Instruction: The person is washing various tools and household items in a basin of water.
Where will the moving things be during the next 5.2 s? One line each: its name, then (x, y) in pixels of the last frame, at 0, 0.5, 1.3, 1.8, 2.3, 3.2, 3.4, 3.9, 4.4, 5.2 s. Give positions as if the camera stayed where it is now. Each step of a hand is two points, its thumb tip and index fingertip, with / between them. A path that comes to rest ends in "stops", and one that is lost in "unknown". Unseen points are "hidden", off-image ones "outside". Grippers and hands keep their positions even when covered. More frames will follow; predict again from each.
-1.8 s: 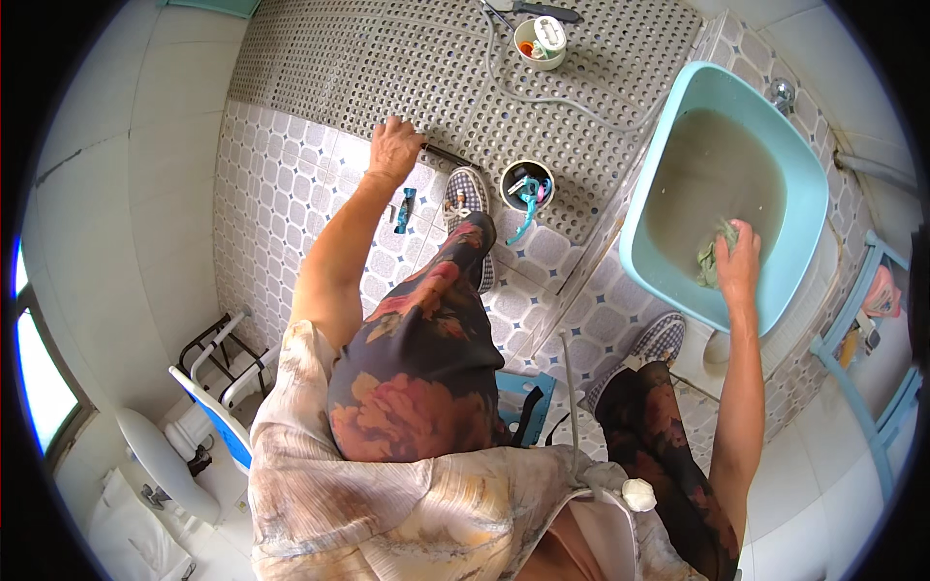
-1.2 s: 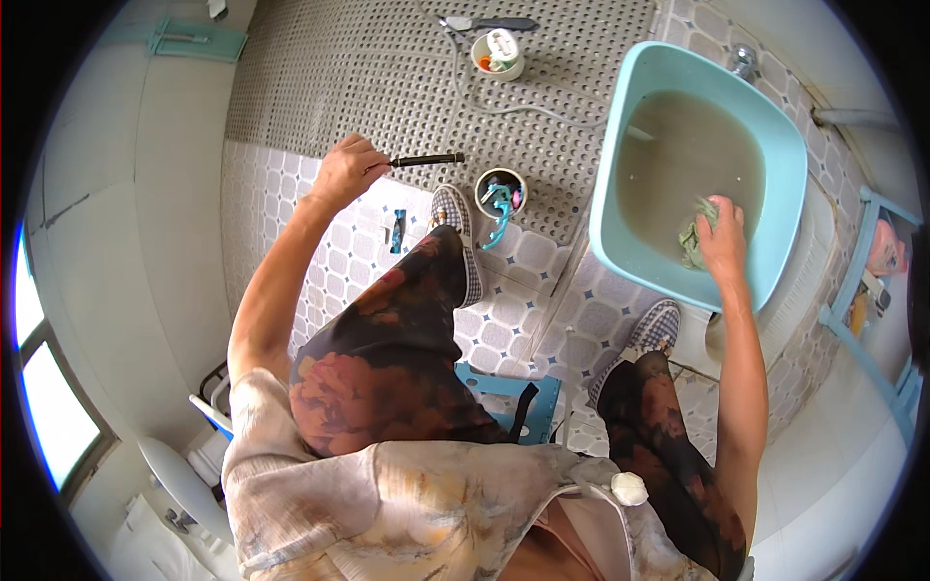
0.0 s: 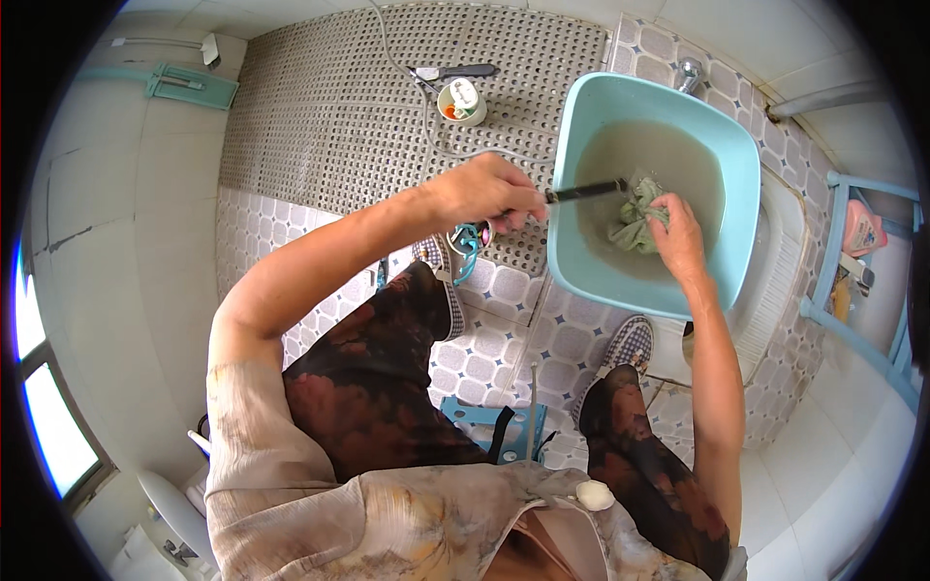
black pen-shaped tool with gold rings: (567, 195) (483, 154) (475, 162) (485, 178) (436, 206) (447, 216) (457, 222) (448, 227) (439, 232) (439, 232)
left hand: (538, 202)/(533, 217) (464, 166)/(476, 187) (456, 172)/(461, 187) (455, 185)/(447, 207) (408, 209)/(398, 222) (430, 220)/(419, 223) (434, 232)/(434, 232) (449, 245)/(443, 237) (408, 124)/(410, 112) (433, 111)/(438, 103)
right hand: (653, 219)/(657, 204) (659, 217)/(667, 207) (662, 217)/(670, 207) (660, 217)/(668, 208) (663, 216)/(670, 208) stops

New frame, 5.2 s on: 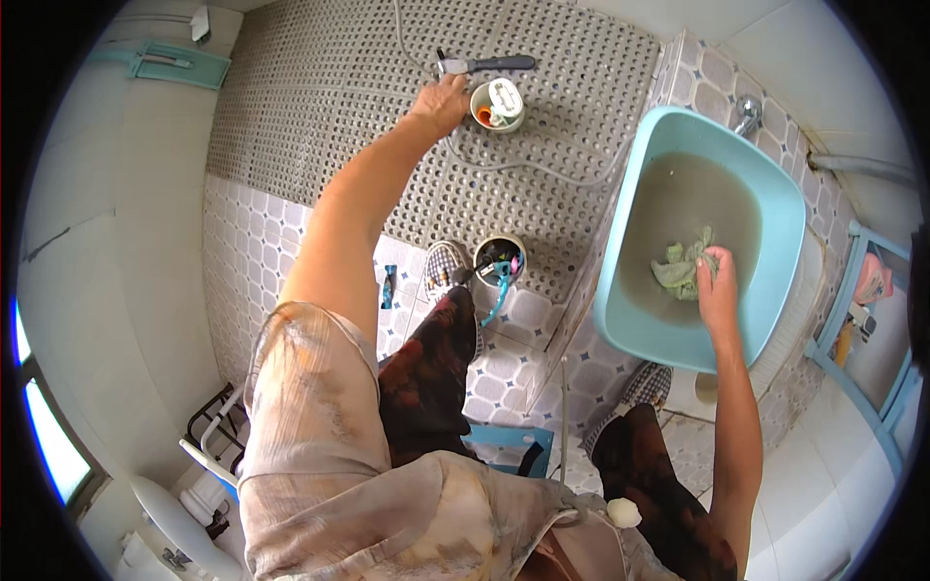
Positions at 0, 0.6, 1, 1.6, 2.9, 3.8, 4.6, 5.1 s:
green cleaning cloth: (683, 266) (680, 263) (680, 261) (676, 259) (699, 264) (679, 287) stops
small brush with thin black handle: (443, 64) (445, 86) (446, 107) (583, 200) (667, 303) (669, 242) (457, 118) (462, 100)
left hand: (455, 105)/(461, 96) (445, 99)/(444, 88) (403, 72)/(412, 74) (590, 125)/(596, 141) (709, 243)/(699, 281) (700, 229)/(689, 250) (443, 128)/(448, 119) (444, 103)/(456, 94)
right hand: (704, 261)/(710, 253) (702, 259)/(709, 249) (702, 256)/(708, 247) (697, 259)/(704, 249) (702, 246)/(713, 229) (695, 269)/(690, 255) (686, 269)/(695, 257) (687, 269)/(697, 257)

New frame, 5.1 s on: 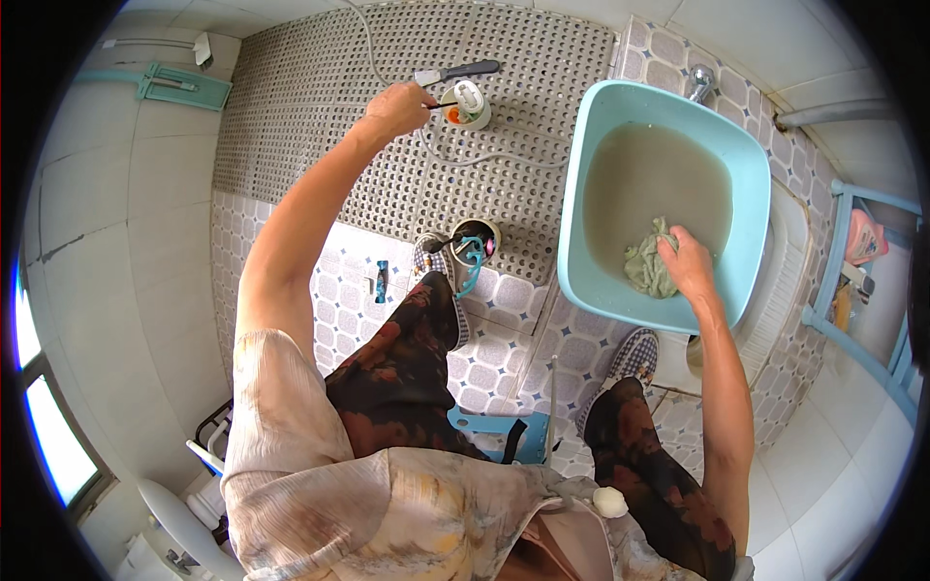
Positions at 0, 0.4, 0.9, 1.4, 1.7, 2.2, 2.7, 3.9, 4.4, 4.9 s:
green cleaning cloth: (650, 261) (650, 262) (652, 263) (650, 266) (643, 260) (633, 252) (630, 244) (683, 212) (691, 238) (670, 236)
small brush with thin black handle: (436, 106) (459, 95) hidden hidden hidden hidden hidden hidden hidden hidden
metal scraper with black handle: (458, 71) (458, 71) (458, 71) (459, 65) (449, 71) (442, 88) (437, 59) (713, 303) (743, 297) (769, 268)
left hand: (421, 110)/(432, 102) (438, 88)/(461, 77) (469, 92)/(477, 66) (437, 84)/(444, 64) (438, 97)/(436, 79) (439, 94)/(430, 80) (403, 71)/(406, 50) (647, 265)/(652, 265) (643, 219)/(652, 232) (638, 175)/(651, 173)
right hand: (661, 241)/(672, 231) (662, 242)/(673, 232) (664, 241)/(674, 234) (662, 246)/(671, 238) (653, 251)/(666, 231) (642, 259)/(641, 224) (618, 259)/(622, 217) (683, 216)/(689, 208) (704, 211)/(708, 200) (668, 236)/(679, 219)

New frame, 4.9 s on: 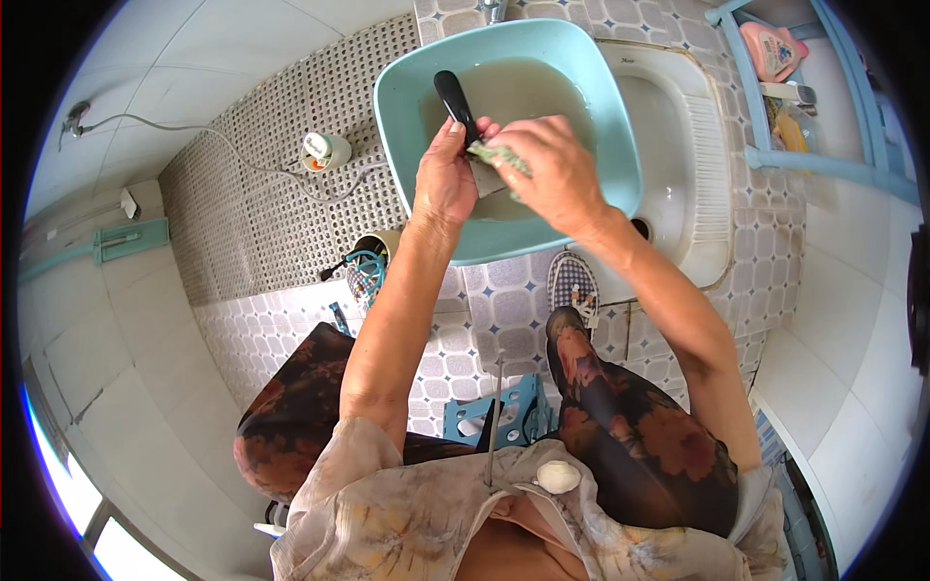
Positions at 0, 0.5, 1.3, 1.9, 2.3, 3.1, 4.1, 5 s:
green cleaning cloth: (501, 158) (506, 192) (552, 169) (491, 173) (551, 164) (508, 120) (541, 193) (542, 197)
metal scraper with black handle: (466, 128) (470, 133) (451, 126) (457, 127) (459, 130) (510, 185) (482, 178) (292, 173)
left hand: (456, 124)/(472, 115) (455, 129)/(475, 125) (460, 112)/(455, 108) (468, 115)/(467, 108) (461, 109)/(467, 99) (489, 133)/(524, 171) (497, 154)/(500, 139) (295, 162)/(312, 160)
right hand: (502, 159)/(500, 138) (505, 200)/(502, 191) (554, 154)/(549, 136) (504, 182)/(494, 166) (559, 151)/(552, 132) (517, 125)/(516, 111) (536, 185)/(527, 133) unknown

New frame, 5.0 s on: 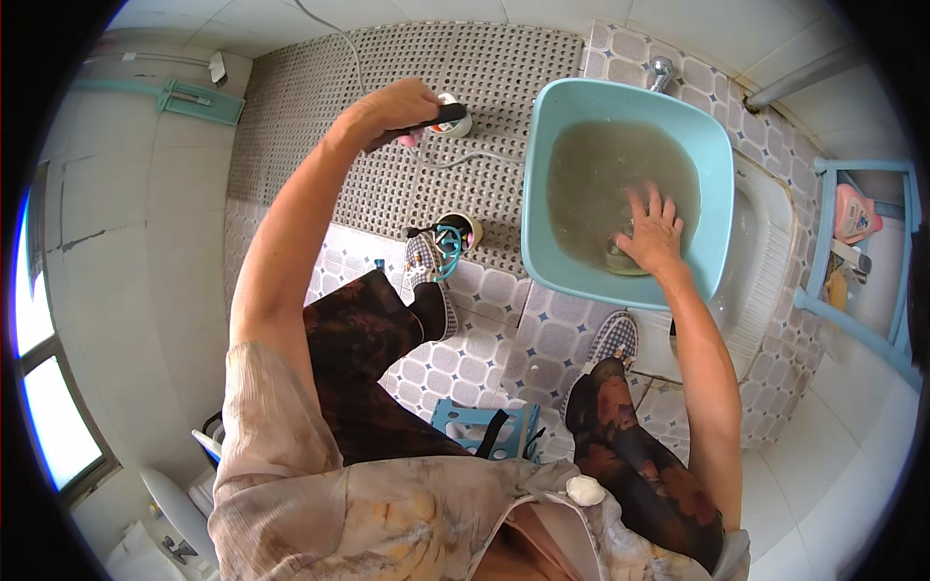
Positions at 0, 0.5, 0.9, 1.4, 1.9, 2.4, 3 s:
metal scraper with black handle: (423, 122) (415, 119) (411, 130) (448, 206) (465, 228) (464, 231) (441, 219)
left hand: (430, 114)/(443, 120) (412, 109)/(408, 113) (410, 137)/(414, 124) (433, 205)/(444, 197) (453, 221)/(457, 214) (459, 222)/(463, 209) (493, 195)/(476, 179)

